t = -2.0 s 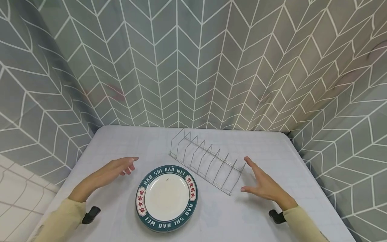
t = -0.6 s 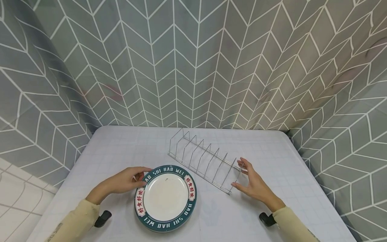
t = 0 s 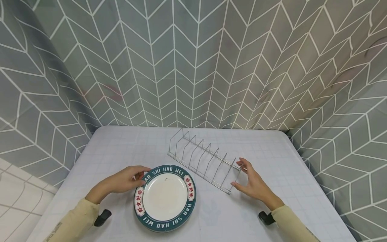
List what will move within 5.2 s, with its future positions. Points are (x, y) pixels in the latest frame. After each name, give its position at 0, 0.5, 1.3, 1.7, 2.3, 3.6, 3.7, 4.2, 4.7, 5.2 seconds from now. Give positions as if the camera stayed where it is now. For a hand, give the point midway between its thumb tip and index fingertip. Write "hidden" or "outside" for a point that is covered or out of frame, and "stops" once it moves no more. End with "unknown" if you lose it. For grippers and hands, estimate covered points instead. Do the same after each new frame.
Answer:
white plate with teal rim lettered HAO SHI HAO WEI: (165, 197) (160, 193) (156, 188) (155, 162) (158, 123) (172, 125) (171, 125) (176, 129) (177, 133) (178, 133)
left hand: (146, 179) (142, 171) (142, 166) (139, 142) (146, 102) (167, 104) (168, 104) (176, 111) (177, 116) (178, 116)

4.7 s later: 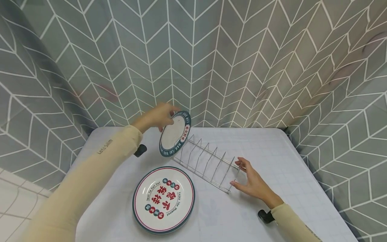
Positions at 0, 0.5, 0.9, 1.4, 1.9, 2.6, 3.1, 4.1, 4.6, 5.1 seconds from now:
white plate with red characters and colored circles: (164, 200) (164, 200) (164, 200) (164, 200) (164, 200) (164, 200) (164, 199) (158, 193) (155, 193) (154, 192)
left hand: (174, 116) (175, 116) (175, 115) (174, 116) (170, 135) (154, 171) (151, 180) (147, 171) (143, 172) (142, 171)

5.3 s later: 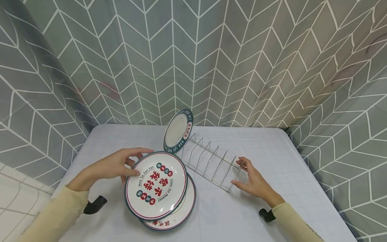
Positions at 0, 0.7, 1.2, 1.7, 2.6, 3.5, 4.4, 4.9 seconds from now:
white plate with red characters and colored circles: (155, 185) (160, 143) (174, 113) (179, 114) (184, 128) (185, 135) stops
left hand: (144, 166) (146, 124) (166, 91) (176, 92) (183, 108) (185, 116) stops

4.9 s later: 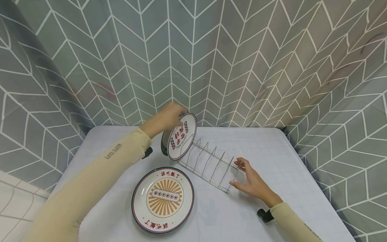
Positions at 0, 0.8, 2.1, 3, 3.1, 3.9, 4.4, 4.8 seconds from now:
white plate with orange sunburst design: (163, 200) (163, 200) (163, 199) (158, 194) (158, 193) (156, 190) (155, 184) (155, 163)
left hand: (183, 118) (159, 151) (150, 182) (147, 172) (146, 172) (144, 169) (143, 164) (142, 143)

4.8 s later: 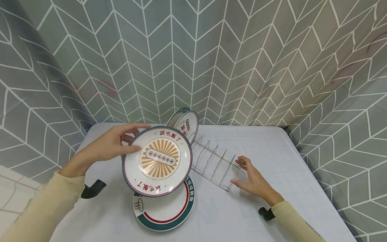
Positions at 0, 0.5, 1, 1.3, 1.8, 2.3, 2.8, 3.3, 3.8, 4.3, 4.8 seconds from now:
white plate with orange sunburst design: (157, 161) (177, 124) (189, 111) (190, 115) (189, 127) (191, 133) (191, 138) stops
left hand: (143, 140) (164, 101) (183, 85) (188, 90) (189, 106) (191, 113) (193, 119) stops

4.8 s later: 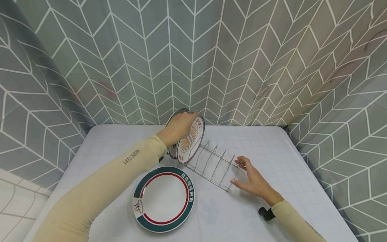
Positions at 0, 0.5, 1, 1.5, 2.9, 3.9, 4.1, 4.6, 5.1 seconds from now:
white plate with teal rim and red ring: (163, 199) (163, 199) (163, 199) (163, 199) (161, 198) (154, 193) (154, 193) (152, 190) (153, 152)
left hand: (192, 120) (193, 121) (176, 146) (148, 163) (145, 179) (141, 173) (140, 173) (139, 170) (137, 131)

